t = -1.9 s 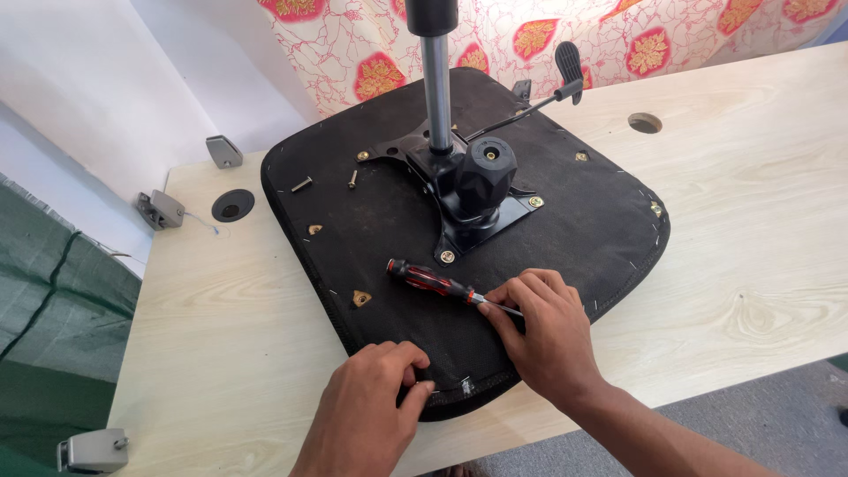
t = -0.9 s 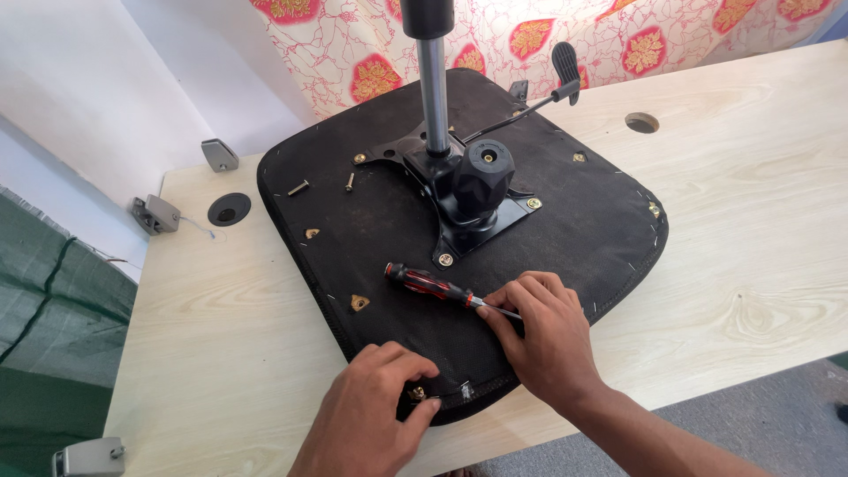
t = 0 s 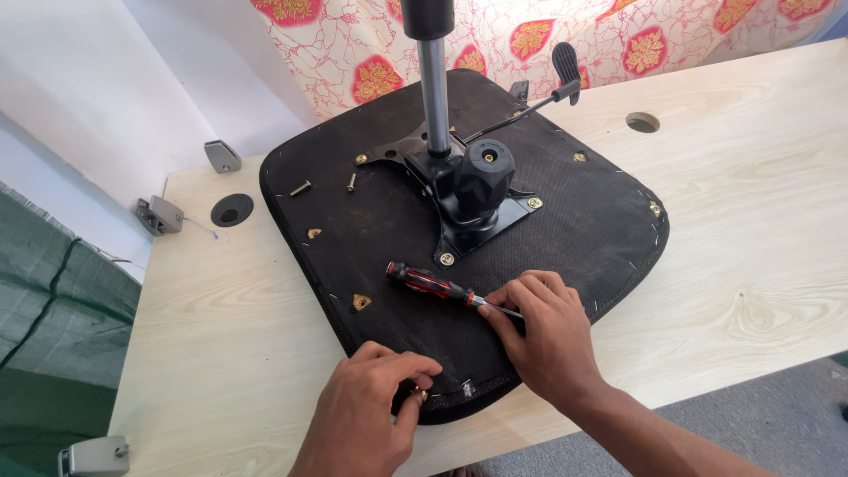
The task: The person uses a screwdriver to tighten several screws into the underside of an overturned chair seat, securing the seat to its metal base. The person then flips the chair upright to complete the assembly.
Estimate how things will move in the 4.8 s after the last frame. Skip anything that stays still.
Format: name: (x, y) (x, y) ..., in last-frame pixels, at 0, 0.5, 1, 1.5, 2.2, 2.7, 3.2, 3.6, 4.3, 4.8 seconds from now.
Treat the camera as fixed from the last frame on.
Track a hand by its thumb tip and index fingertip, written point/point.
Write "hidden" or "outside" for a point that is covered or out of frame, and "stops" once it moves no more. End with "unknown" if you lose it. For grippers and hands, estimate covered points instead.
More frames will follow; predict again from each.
red and black screwdriver: (448, 290) (447, 289) (447, 290) (446, 291) (444, 291) (446, 288) (428, 262) (442, 275) (435, 313) (433, 309)
left hand: (420, 400)/(435, 375) (426, 402)/(411, 373) (419, 400)/(413, 364) (422, 397)/(416, 387) (415, 396)/(419, 384) (417, 415)/(415, 384) stops
right hand: (482, 311)/(494, 312) (483, 311)/(496, 310) (483, 312)/(494, 312) (481, 312)/(493, 312) (480, 313)/(491, 311) (467, 315)/(478, 285) (439, 286)/(439, 268) (421, 322)/(426, 291) (420, 354)/(420, 320) (418, 349)/(422, 322)

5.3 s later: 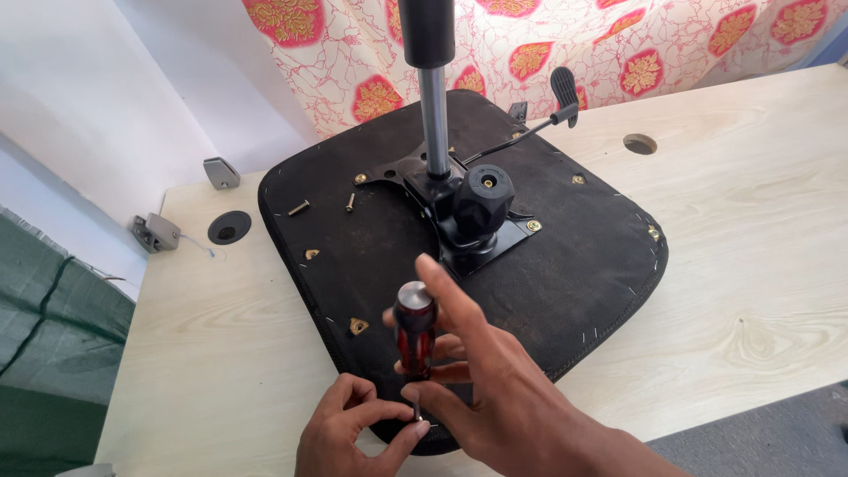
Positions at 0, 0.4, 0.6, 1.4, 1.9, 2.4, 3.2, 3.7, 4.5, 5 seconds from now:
red and black screwdriver: (416, 348) (406, 356) (396, 357) (441, 316) (423, 302) (407, 295) (411, 308) (404, 314) (412, 313) (421, 319)
brass screw: (419, 419) (418, 424) (412, 385) stops
left hand: (425, 427)/(404, 415) (425, 446)/(404, 414) (433, 440)/(399, 384) (445, 428)/(423, 343) (429, 413)/(414, 333) (432, 400)/(404, 362) (432, 402)/(407, 368) stops
right hand: (414, 389)/(431, 257) (395, 390)/(398, 282) (398, 394)/(389, 295) (437, 348)/(447, 249) (423, 335)/(423, 239) (401, 326)/(406, 231) (408, 340)/(397, 244) (410, 343)/(392, 253) (409, 336)/(397, 251) (412, 349)/(415, 265)

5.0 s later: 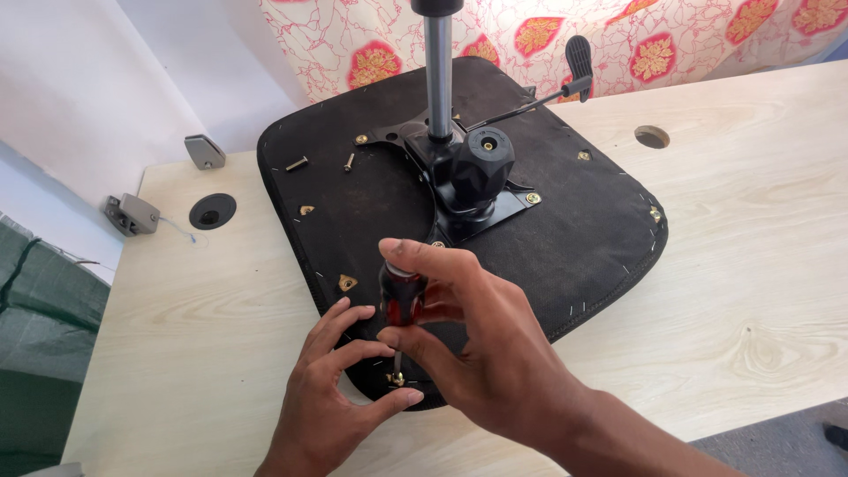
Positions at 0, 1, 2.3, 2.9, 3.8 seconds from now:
red and black screwdriver: (401, 307) (380, 317) (499, 289) (574, 271) (569, 316)
left hand: (419, 399)/(393, 358) (418, 400)/(394, 353) (362, 398)/(385, 277) (470, 441)/(451, 332) (363, 340)/(320, 241)
right hand: (391, 340)/(396, 249) (384, 345)/(361, 248) (506, 268)/(515, 248) (566, 246)/(575, 222) (555, 309)/(565, 271)

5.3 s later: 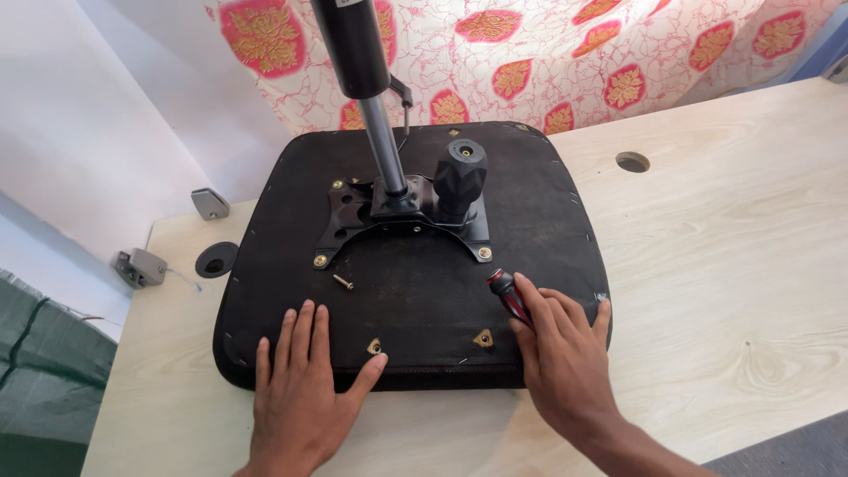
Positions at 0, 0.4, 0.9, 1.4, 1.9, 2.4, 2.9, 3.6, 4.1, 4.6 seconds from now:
red and black screwdriver: (518, 307) (518, 304) (529, 302) (515, 298) (480, 283) (474, 267) (471, 265) (412, 259) (397, 264) (376, 277)
brass screw: hidden hidden hidden hidden (311, 354) (377, 352) (398, 347) stops
left hand: (381, 361)/(318, 307) (389, 360)/(326, 316) (400, 378)/(336, 331) (311, 374)/(324, 328) (309, 357)/(314, 345) (379, 346)/(371, 339) (400, 347)/(399, 332) (402, 355)/(387, 324) (404, 354)/(396, 341) (407, 353)/(396, 343)
right hand: (517, 324)/(521, 278) (523, 322)/(521, 274) (534, 318)/(524, 273) (513, 311)/(509, 266) (470, 296)/(478, 214) (466, 274)/(499, 187) (459, 273)/(495, 185) (399, 273)/(423, 184) (391, 281)/(394, 187) (381, 309)/(360, 214)

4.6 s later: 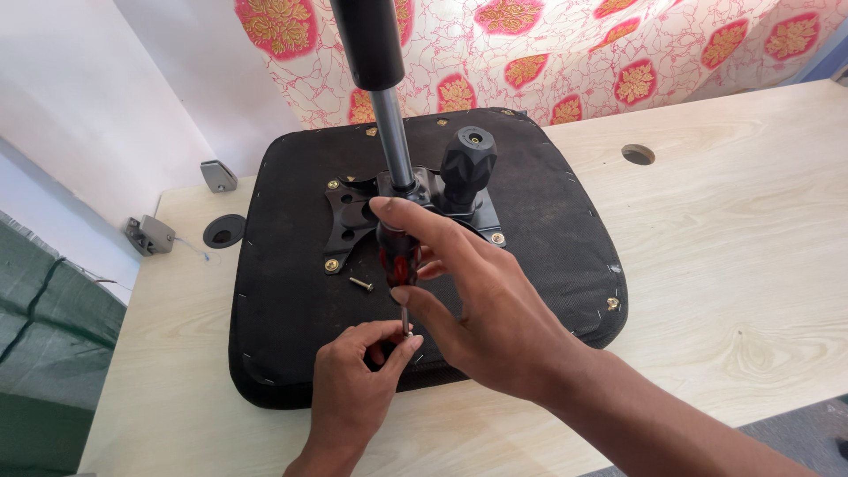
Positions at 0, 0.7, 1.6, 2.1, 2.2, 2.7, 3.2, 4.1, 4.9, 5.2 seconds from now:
right hand: (402, 299)/(386, 200) (399, 289)/(376, 196) (398, 301)/(377, 205) (405, 296)/(391, 198) (397, 300)/(390, 203) (390, 300)/(378, 203) (393, 304)/(388, 207) (392, 301)/(368, 213) (393, 293)/(373, 206) (375, 304)/(365, 217)

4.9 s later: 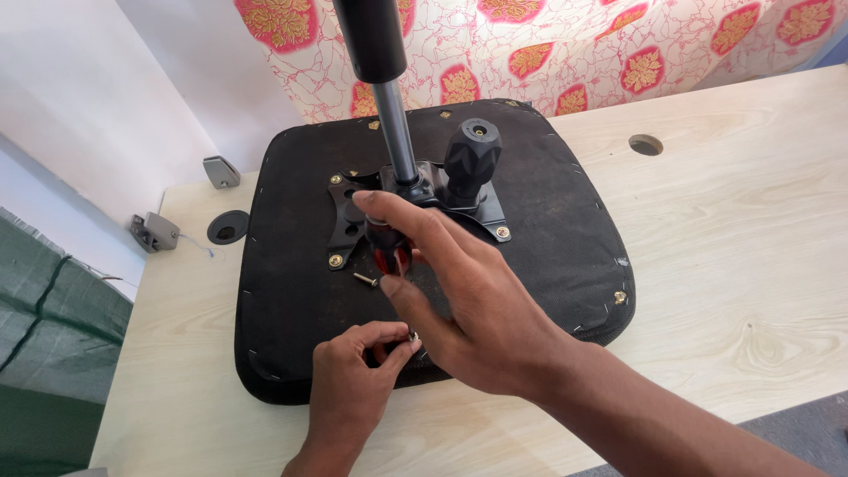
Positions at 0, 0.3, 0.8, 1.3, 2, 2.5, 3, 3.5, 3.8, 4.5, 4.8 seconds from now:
red and black screwdriver: (392, 261) (395, 273) (393, 261) (394, 261) (397, 267) (398, 282) (397, 270) (423, 260) (455, 258) (449, 265) (449, 269)
right hand: (391, 285)/(370, 198) (373, 296)/(362, 209) (371, 284)/(363, 195) (384, 283)/(373, 194) (381, 285)/(373, 210) (380, 312)/(374, 221) (381, 294)/(382, 198) (400, 278)/(428, 188) (436, 267)/(464, 186) (430, 280)/(453, 199) (432, 285)/(453, 202)

